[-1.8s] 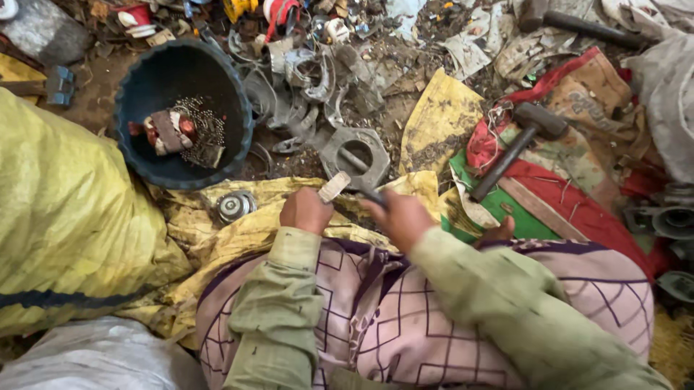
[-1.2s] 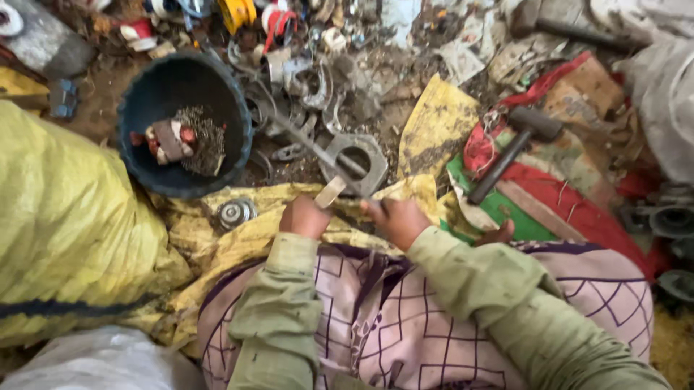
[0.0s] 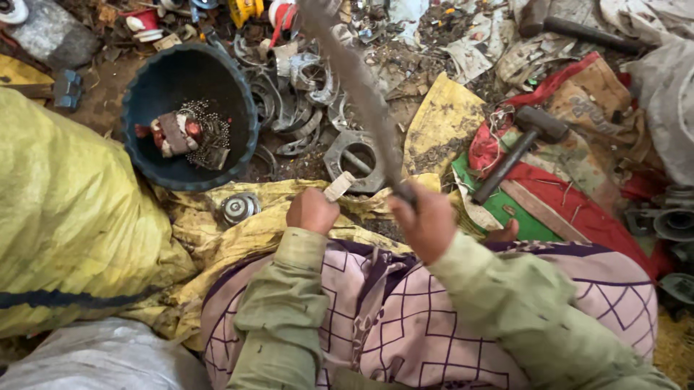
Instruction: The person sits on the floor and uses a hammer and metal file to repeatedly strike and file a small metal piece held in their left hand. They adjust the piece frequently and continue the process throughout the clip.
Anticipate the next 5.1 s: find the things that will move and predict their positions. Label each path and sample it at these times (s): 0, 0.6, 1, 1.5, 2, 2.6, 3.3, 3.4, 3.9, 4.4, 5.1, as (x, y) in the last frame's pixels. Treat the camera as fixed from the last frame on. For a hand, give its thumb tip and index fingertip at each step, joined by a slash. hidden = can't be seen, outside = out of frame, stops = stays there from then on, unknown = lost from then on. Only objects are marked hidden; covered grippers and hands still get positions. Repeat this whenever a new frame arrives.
long dark metal file: (367, 103) (332, 167) (350, 152) (333, 169) (327, 177) (327, 154) (385, 94) (349, 159) (332, 169) (334, 174) (350, 114)
right hand: (388, 202)/(396, 202) (366, 202)/(387, 210) (372, 205)/(382, 206) (368, 207)/(384, 206) (367, 210)/(382, 207) (371, 210)/(391, 219) (401, 201)/(405, 202) (376, 207)/(386, 206) (366, 211)/(387, 217) (371, 208)/(395, 216) (388, 196)/(403, 210)

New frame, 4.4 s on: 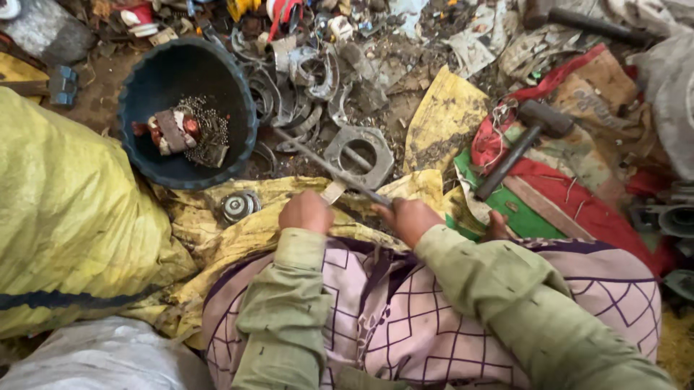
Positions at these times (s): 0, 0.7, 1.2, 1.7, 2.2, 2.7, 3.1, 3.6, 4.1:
curved pale metal piece: (333, 192) (334, 181) (335, 183) (344, 187) (347, 190) (351, 186) (354, 184) (346, 182) (337, 186)
long dark metal file: (334, 170) (350, 110) (379, 152) (406, 158) stops
left hand: (324, 209)/(320, 209) (329, 204)/(322, 203) (341, 198)/(334, 191) (340, 212)/(331, 197) (346, 214)/(341, 202) (354, 210)/(351, 191) (354, 211)/(351, 190) (350, 207)/(345, 193) (346, 203)/(340, 189)
right hand: (371, 205)/(396, 212) (389, 192)/(404, 206) (387, 195)/(395, 219) (390, 195)/(396, 206) (386, 197)/(395, 208) stops

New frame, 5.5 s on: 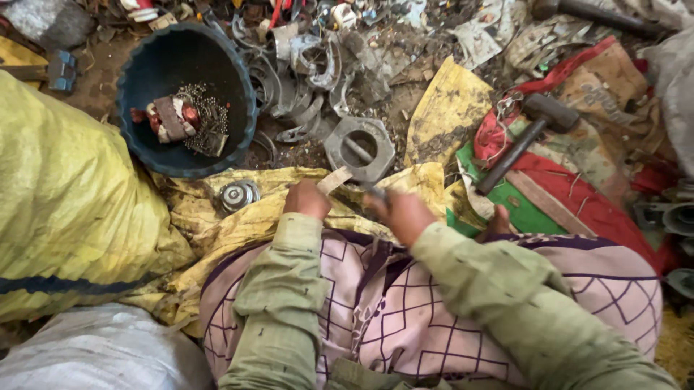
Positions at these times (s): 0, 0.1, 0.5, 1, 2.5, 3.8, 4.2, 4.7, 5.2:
long dark metal file: (338, 160) (331, 159) (336, 159) (329, 159) (345, 156) (354, 139) (353, 96) (347, 97) (372, 90)
left hand: (322, 197)/(317, 194) (321, 195)/(317, 192) (322, 196)/(316, 195) (322, 194)/(317, 194) (325, 196)/(320, 195) (329, 194)/(325, 193) (334, 195)/(329, 192) (330, 188)/(329, 182) (330, 194)/(328, 192)
right hand: (367, 199)/(383, 202) (363, 202)/(383, 201) (364, 203)/(381, 202) (366, 202)/(384, 203) (370, 194)/(391, 202) (384, 197)/(395, 201) (393, 189)/(407, 198) (397, 185)/(411, 190) (399, 180)/(415, 188)

